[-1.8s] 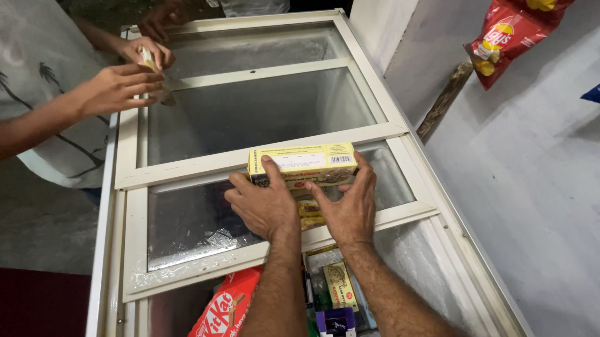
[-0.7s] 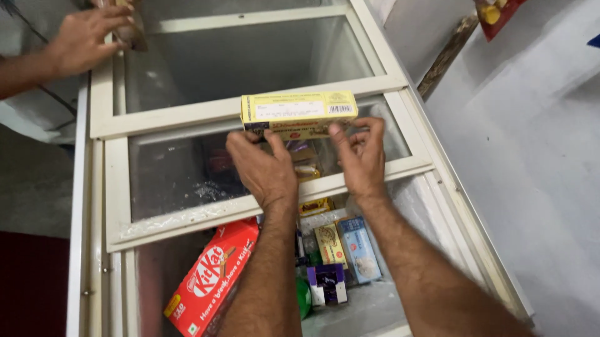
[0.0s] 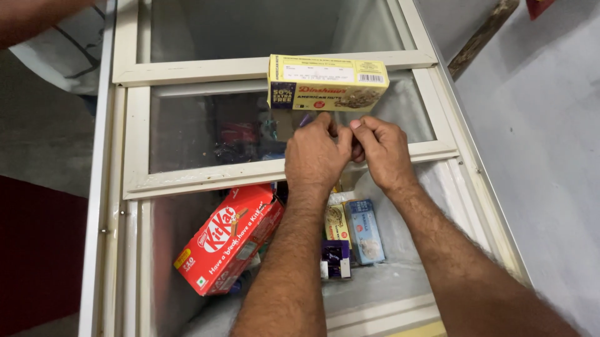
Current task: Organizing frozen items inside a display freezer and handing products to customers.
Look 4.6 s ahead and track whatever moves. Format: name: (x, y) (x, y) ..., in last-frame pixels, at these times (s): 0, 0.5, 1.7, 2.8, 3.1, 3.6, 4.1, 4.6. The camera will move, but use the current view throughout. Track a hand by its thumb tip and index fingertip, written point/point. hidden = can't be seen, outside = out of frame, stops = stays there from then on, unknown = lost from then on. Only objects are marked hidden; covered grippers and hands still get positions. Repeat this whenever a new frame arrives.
white-framed sliding glass freezer lid: (277, 124) (286, 126) (286, 116) (304, 123) stops
left hand: (347, 125)/(332, 135) (366, 173)/(355, 164) (387, 166)/(375, 144) (344, 208)/(344, 195) (348, 209)/(345, 198) (349, 213)/(343, 200) (351, 212)/(342, 198) (347, 205)/(341, 198)
right hand: (355, 124)/(352, 143) (375, 174)/(366, 174) (365, 216)/(365, 194) (368, 229)/(361, 195) (369, 228)/(361, 196) (372, 226)/(360, 200) (365, 217)/(359, 201) (354, 222)/(347, 210)

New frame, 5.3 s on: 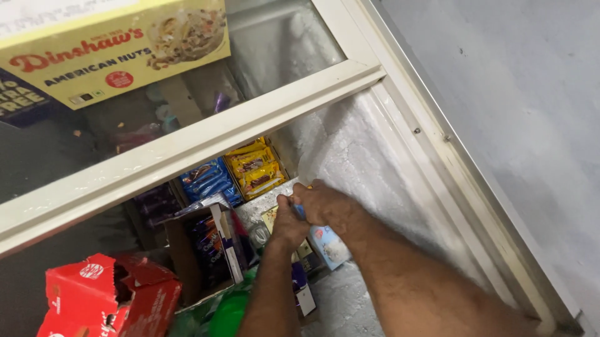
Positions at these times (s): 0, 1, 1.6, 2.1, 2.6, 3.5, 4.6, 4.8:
light blue vanilla ice cream box: (322, 236) (266, 215) (272, 211) (277, 182) (284, 214) (273, 215) (302, 236) (297, 216)
left hand: (321, 219)/(298, 202) (216, 159)/(233, 164) (228, 166)/(241, 163) (274, 171)/(249, 145) (284, 192)/(264, 170) (248, 162)/(234, 164) (269, 187)/(267, 179) (270, 186)/(267, 174)
right hand: (305, 214)/(298, 197) (269, 228)/(285, 196) (265, 203)/(283, 189) (277, 200)/(299, 150) (280, 223)/(289, 184) (250, 223)/(254, 139) (295, 220)/(286, 182) (308, 232)/(304, 211)

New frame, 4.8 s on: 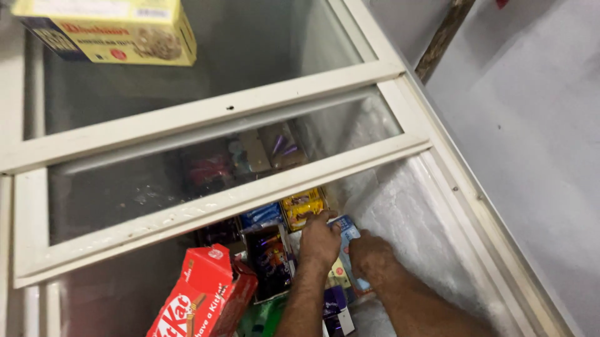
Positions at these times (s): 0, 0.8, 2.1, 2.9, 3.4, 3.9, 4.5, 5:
white-framed sliding glass freezer lid: (225, 159) (225, 159) (247, 157) (242, 154) (236, 165) (235, 171) (256, 226) (268, 288)
left hand: (337, 225)/(334, 214) (294, 158)/(296, 171) (250, 215)/(216, 185) (244, 199)/(199, 144) (226, 175)/(196, 133) (227, 198)/(192, 149) (254, 301)/(211, 240) outside/(226, 330)
right hand: (360, 268)/(356, 249) (308, 187)/(307, 182) (274, 223)/(279, 175) (238, 230)/(260, 157) (234, 199)/(253, 143) (237, 222)/(256, 157) (264, 321)/(281, 245) outside/(302, 313)

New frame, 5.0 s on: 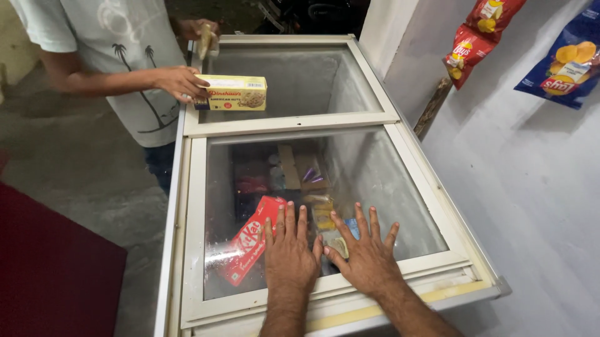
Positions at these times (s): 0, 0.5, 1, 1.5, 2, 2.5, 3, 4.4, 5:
white-framed sliding glass freezer lid: (317, 204) (320, 214) (327, 212) (327, 212) (327, 212) (327, 212) (327, 212) hidden hidden
left hand: (321, 238)/(300, 206) (328, 255)/(303, 222) (328, 263)/(304, 233) (272, 296)/(250, 253) outside/(212, 308) outside outside unknown
right hand: (326, 251)/(335, 216) (332, 271)/(342, 232) (334, 271)/(340, 230) (278, 307)/(276, 260) outside/(217, 304) outside outside unknown

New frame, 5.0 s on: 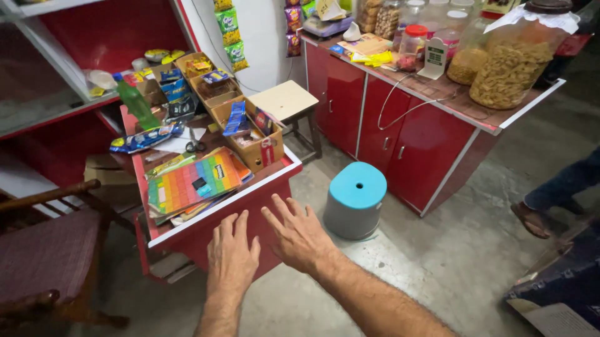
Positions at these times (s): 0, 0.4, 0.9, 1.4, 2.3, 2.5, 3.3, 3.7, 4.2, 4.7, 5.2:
left hand: (258, 239)/(244, 211) (197, 269)/(182, 238) (163, 247)/(144, 220) (104, 208)/(86, 186) (82, 188)/(75, 166) (81, 183)/(73, 161) (65, 187)/(58, 167) (83, 187)/(78, 167) (140, 177)/(136, 159) (180, 162)/(178, 146) (195, 155)/(194, 140)
right hand: (273, 249)/(265, 210) (208, 277)/(200, 228) (171, 247)/(158, 216) (110, 206)/(98, 174) (75, 193)/(78, 155) (71, 186)/(80, 152) (76, 193)/(73, 158) (88, 194)/(88, 158) (144, 187)/(145, 154) (184, 175)/(190, 148) (194, 170)/(205, 143)

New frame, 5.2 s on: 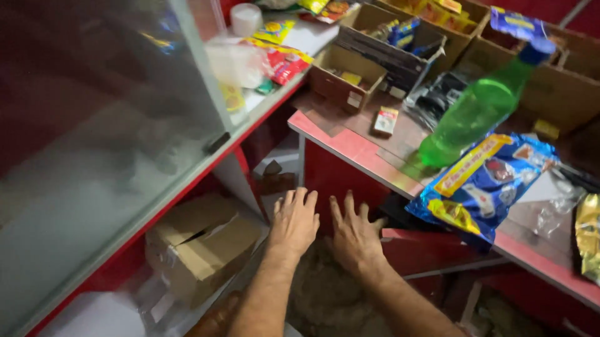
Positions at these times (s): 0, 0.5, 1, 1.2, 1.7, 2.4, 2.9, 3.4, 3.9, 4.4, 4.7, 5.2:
red cabinet door with black inner latch: (431, 253) (415, 230) (406, 231) (411, 236) (415, 258) (414, 211) stops
red cabinet door with metal handle: (339, 178) (339, 178) (339, 178) (339, 178) (339, 178) (339, 178) (304, 143) (287, 138) (277, 135) (258, 130) stops
left hand: (318, 216)/(313, 191) (298, 205)/(302, 184) (310, 207)/(319, 195) (309, 205)/(317, 194) (303, 222)/(311, 202) (307, 209)/(310, 193) (308, 207)/(310, 192) (290, 213)/(296, 199) (299, 210)/(285, 183) (296, 210)/(295, 182) (299, 208)/(302, 182) (303, 203)/(306, 180)
right hand: (323, 240)/(331, 196) (314, 216)/(327, 194) (321, 213)/(333, 186) (321, 215)/(338, 188) (305, 233)/(334, 211) (312, 216)/(328, 195) (310, 193)/(330, 171) (303, 201)/(304, 186) (311, 217)/(315, 200) (309, 215)/(314, 196) (309, 217)/(318, 197) (311, 209)/(320, 191)

